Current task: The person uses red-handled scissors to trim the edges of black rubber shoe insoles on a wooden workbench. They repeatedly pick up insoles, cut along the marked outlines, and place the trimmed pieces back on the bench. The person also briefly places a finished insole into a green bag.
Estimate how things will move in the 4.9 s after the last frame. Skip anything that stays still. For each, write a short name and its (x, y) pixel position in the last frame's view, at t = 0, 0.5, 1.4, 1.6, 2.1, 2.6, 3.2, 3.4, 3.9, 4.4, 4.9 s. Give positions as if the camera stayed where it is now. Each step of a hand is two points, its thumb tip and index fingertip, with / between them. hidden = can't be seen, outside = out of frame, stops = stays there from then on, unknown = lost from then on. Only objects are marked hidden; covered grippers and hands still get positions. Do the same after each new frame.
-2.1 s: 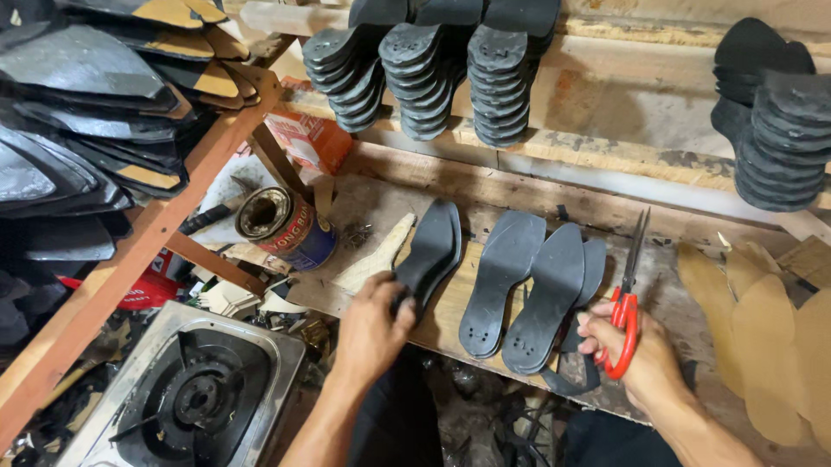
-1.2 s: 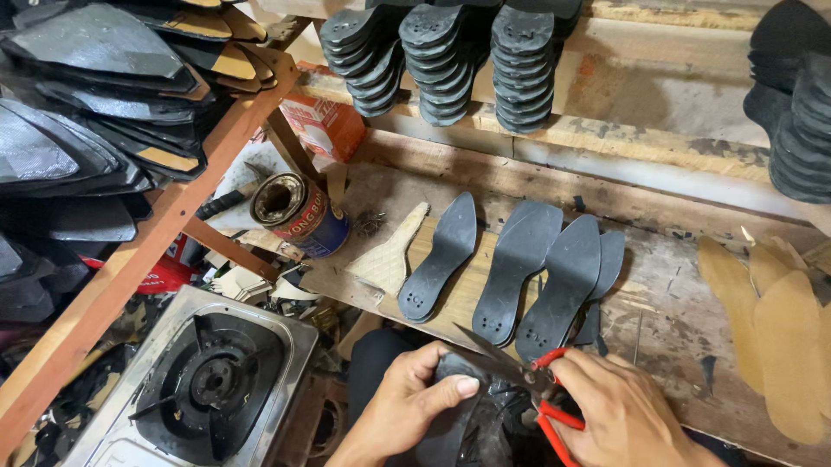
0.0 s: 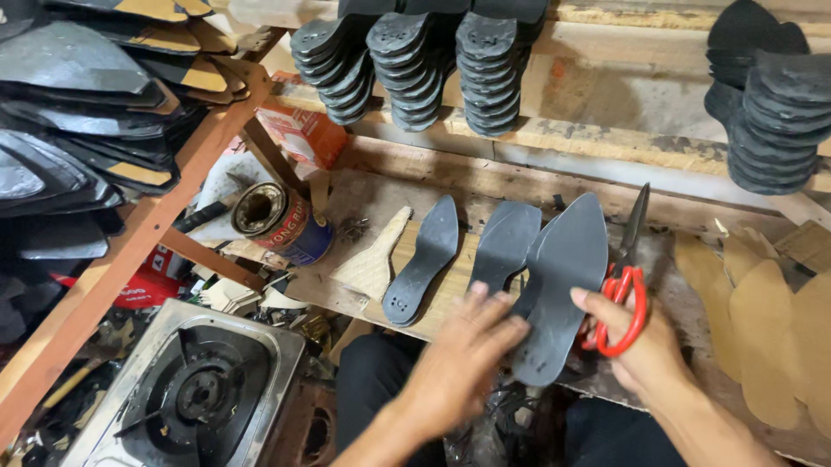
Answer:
red-handled scissors: (623, 275) (619, 274) (503, 356) (505, 363) (514, 375) (530, 376) (539, 350) (575, 320) (614, 282) (614, 284) (568, 323)
black pointed rubber insole: (561, 288) (537, 282) (537, 282) (537, 282) (537, 282) (537, 282) (537, 282) (537, 282) hidden hidden hidden
black pointed rubber insole: (425, 259) (419, 251) (417, 385) (413, 391) (414, 412) (418, 413) (435, 397) (492, 374) (541, 301) (540, 280) (540, 280)
black pointed rubber insole: hidden hidden (418, 262) (418, 262) (418, 262) (418, 262) (418, 262) (418, 262) (418, 262) (426, 254) (367, 331)
left hand: (486, 376)/(513, 325) (402, 293)/(393, 272) (429, 353)/(434, 344) (430, 364)/(435, 356) (442, 379)/(445, 376) (438, 377)/(439, 374) (446, 398)/(442, 377) (501, 463)/(499, 463) (485, 385)/(514, 354) (416, 312)/(408, 280) (354, 290)/(358, 281)
right hand: (582, 294)/(598, 295) (587, 286)/(599, 298) (530, 393)/(523, 336) (533, 400)/(532, 345) (548, 411)/(549, 371) (554, 404)/(567, 381) (525, 384)/(535, 399) (553, 358)/(541, 361) (570, 315)/(578, 310) (578, 309)/(583, 316) (547, 351)/(570, 339)

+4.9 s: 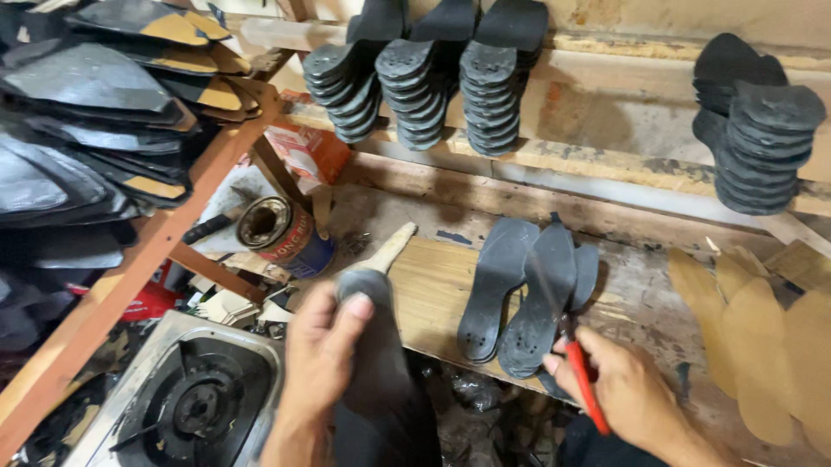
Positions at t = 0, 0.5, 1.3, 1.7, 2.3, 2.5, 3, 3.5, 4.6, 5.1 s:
red-handled scissors: (567, 337) (515, 371) (649, 296) (681, 298) (686, 303) (688, 302) (681, 297) stops
black pointed rubber insole: (373, 344) (430, 397) (503, 313) (566, 290) (580, 283) (583, 282) (451, 250) (548, 280) (428, 265) hidden
black trimmed rubber insole: (584, 275) (584, 275) (584, 275) (584, 275) (584, 275) (584, 275) (584, 275) (584, 275) (556, 303) (419, 255)
left hand: (361, 303)/(364, 294) (443, 372)/(442, 371) (477, 385)/(476, 380) (519, 364)/(538, 356) (582, 339)/(580, 294) (583, 336)/(581, 295) (455, 298)/(446, 263) (549, 329)/(545, 295) (570, 343)/(557, 316) (435, 281)/(419, 265)
right hand: (548, 365)/(570, 353) (534, 407)/(535, 354) (625, 314)/(645, 318) (652, 315)/(661, 316) (662, 315)/(669, 318) (662, 316)/(669, 319) (653, 313)/(666, 315) (650, 317)/(658, 319) stops

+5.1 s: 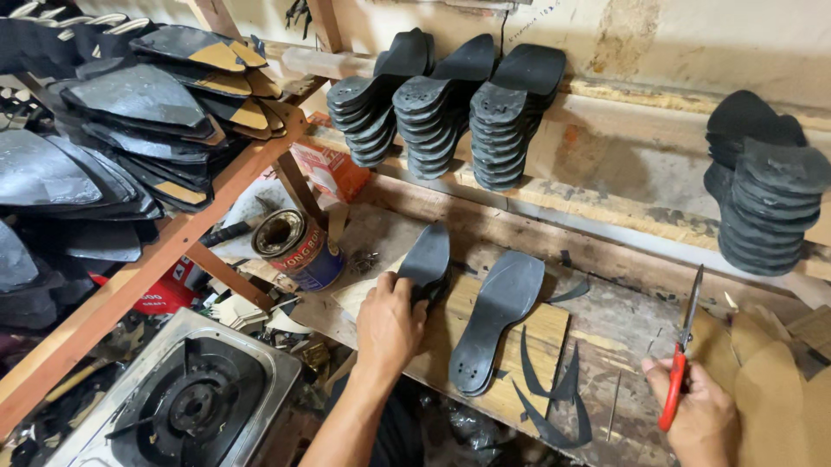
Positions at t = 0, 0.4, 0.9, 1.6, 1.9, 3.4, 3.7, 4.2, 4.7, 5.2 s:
red-handled scissors: (682, 345) (678, 349) (678, 349) (602, 337) (534, 381) (503, 395) (488, 414) (488, 428) (491, 435) (484, 437)
black rubber insole with marked outline: (493, 320) (497, 313) (504, 313) (454, 389) (446, 384) (447, 368) (442, 376) (441, 391) (437, 394) (434, 407)
left hand: (424, 305)/(410, 287) (497, 318)/(474, 285) (505, 303)/(498, 272) (449, 348)/(454, 330) (435, 338)/(438, 318) (430, 326)/(437, 315) (428, 339)/(434, 328) (426, 354)/(435, 343) (425, 357)/(432, 344) (429, 359)/(428, 333)
right hand: (646, 364)/(659, 370) (643, 363)/(651, 370) (644, 365)/(652, 372) (572, 357)/(595, 358) (520, 410)/(529, 407) (491, 446)/(492, 416) (492, 450)/(500, 405) (492, 456)/(485, 420) (496, 461)/(487, 449) (487, 459)/(478, 450)

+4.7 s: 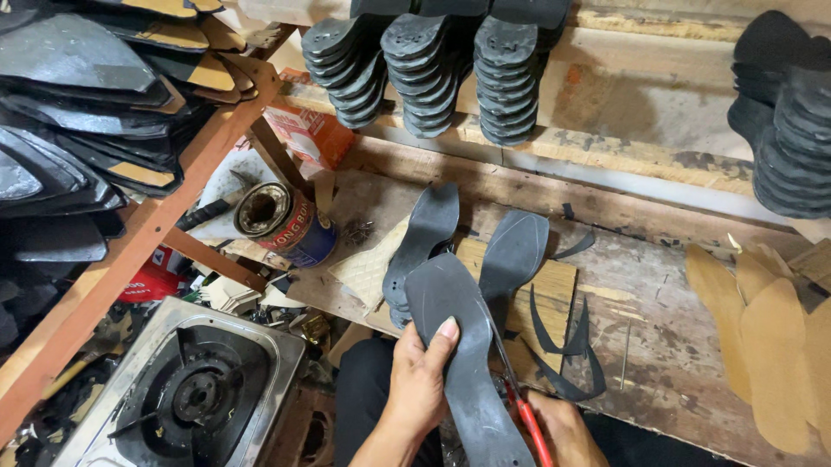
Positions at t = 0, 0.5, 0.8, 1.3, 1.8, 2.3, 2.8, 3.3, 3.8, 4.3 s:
red-handled scissors: (514, 392) (510, 395) (513, 403) (515, 404) (519, 413) (518, 413) (520, 411) (525, 422) (521, 417) (530, 410)
black rubber insole with marked outline: (465, 361) (464, 374) (463, 378) (464, 384) (459, 391) (462, 403) (469, 415) (459, 413) (461, 422) (466, 424)
left hand: (450, 325)/(455, 310) (456, 327)/(450, 299) (456, 333)/(452, 306) (463, 343)/(459, 312) (459, 351)/(457, 317) (466, 366)/(468, 329) (476, 377)/(479, 341) (463, 364)/(467, 331) (471, 367)/(477, 343) (480, 373)/(488, 349)
right hand: (522, 417)/(511, 405) (515, 417)/(505, 408) (522, 435)/(514, 424) (520, 445)/(520, 431) (514, 453)/(527, 447) (514, 451)/(528, 449) (513, 450)/(521, 442) (518, 464)/(535, 461) (515, 455)/(534, 457) (522, 452)/(539, 451)

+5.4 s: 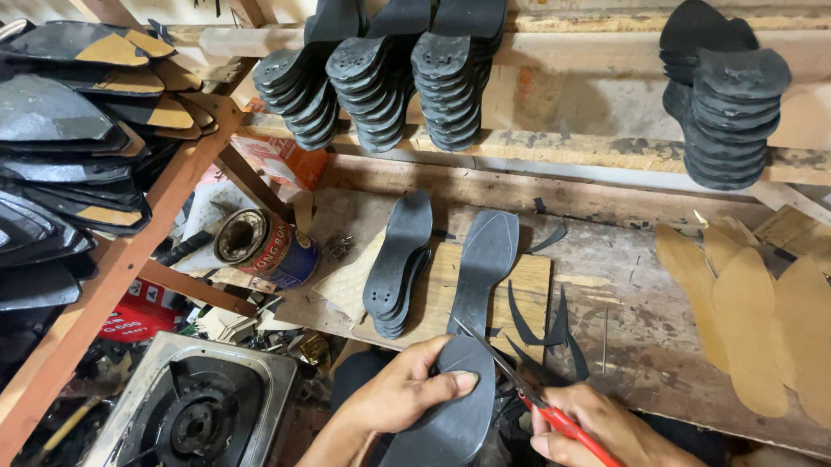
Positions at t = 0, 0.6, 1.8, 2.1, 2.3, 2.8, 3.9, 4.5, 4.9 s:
red-handled scissors: (531, 396) (564, 407) (543, 387) (545, 397) (550, 403) (547, 408) (545, 409) (537, 409) (537, 410)
black rubber insole with marked outline: (448, 420) (446, 431) (408, 308) (411, 313) (410, 312) (417, 322) (427, 334) (436, 348) (447, 358)
left hand: (471, 383)/(484, 361) (476, 405)/(484, 391) (472, 331)/(467, 316) (473, 339)/(465, 320) (473, 340)/(468, 323) (477, 351)/(474, 334) (487, 375)/(487, 356) (470, 362)/(476, 370) (481, 372)/(483, 364)
right hand: (538, 448)/(548, 435) (592, 449)/(618, 436) (541, 433)/(541, 427) (541, 441)/(553, 438) (553, 449)/(570, 444) (551, 453)/(567, 450) (546, 450)/(564, 445) (540, 455)/(555, 448) (543, 454)/(549, 445)

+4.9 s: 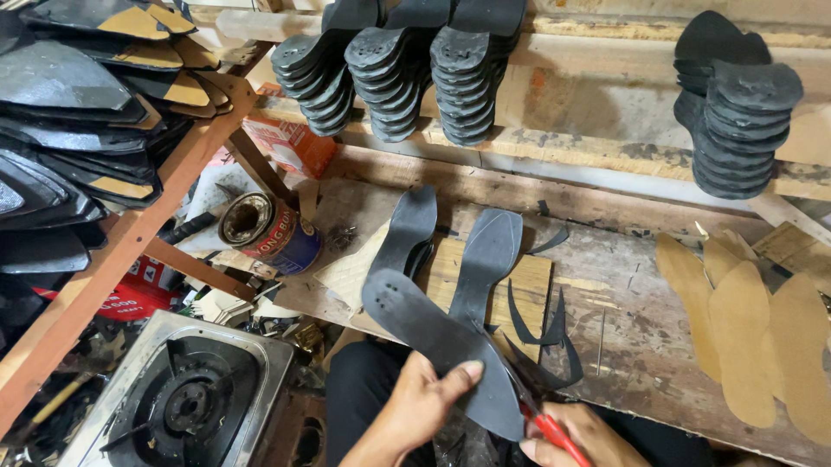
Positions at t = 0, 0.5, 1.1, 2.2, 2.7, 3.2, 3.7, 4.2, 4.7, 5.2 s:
red-handled scissors: (528, 406) (534, 410) (536, 410) (551, 367) (574, 340) (567, 349) (545, 359) (619, 305) (553, 364) (555, 354)
black rubber insole with marked outline: (445, 349) (444, 353) (453, 362) (470, 370) (498, 415) (462, 379) (472, 365) (498, 386) (482, 372) (488, 371)
left hand: (477, 365)/(480, 357) (478, 373)/(484, 364) (485, 382)/(491, 370) (455, 354)/(468, 331) (444, 406)/(462, 393) (461, 358)/(460, 332) (470, 343)/(466, 328) (508, 381)/(497, 352) (483, 350)/(475, 334) (489, 350)/(483, 335)
right hand: (532, 449)/(539, 441) (539, 450)/(556, 445) (545, 444)/(552, 441) (545, 420)/(548, 415) (581, 389)/(581, 392) (553, 361)/(567, 338) (541, 376)/(564, 347) (595, 318)/(630, 293) (551, 381)/(567, 343) (551, 370)/(572, 342)

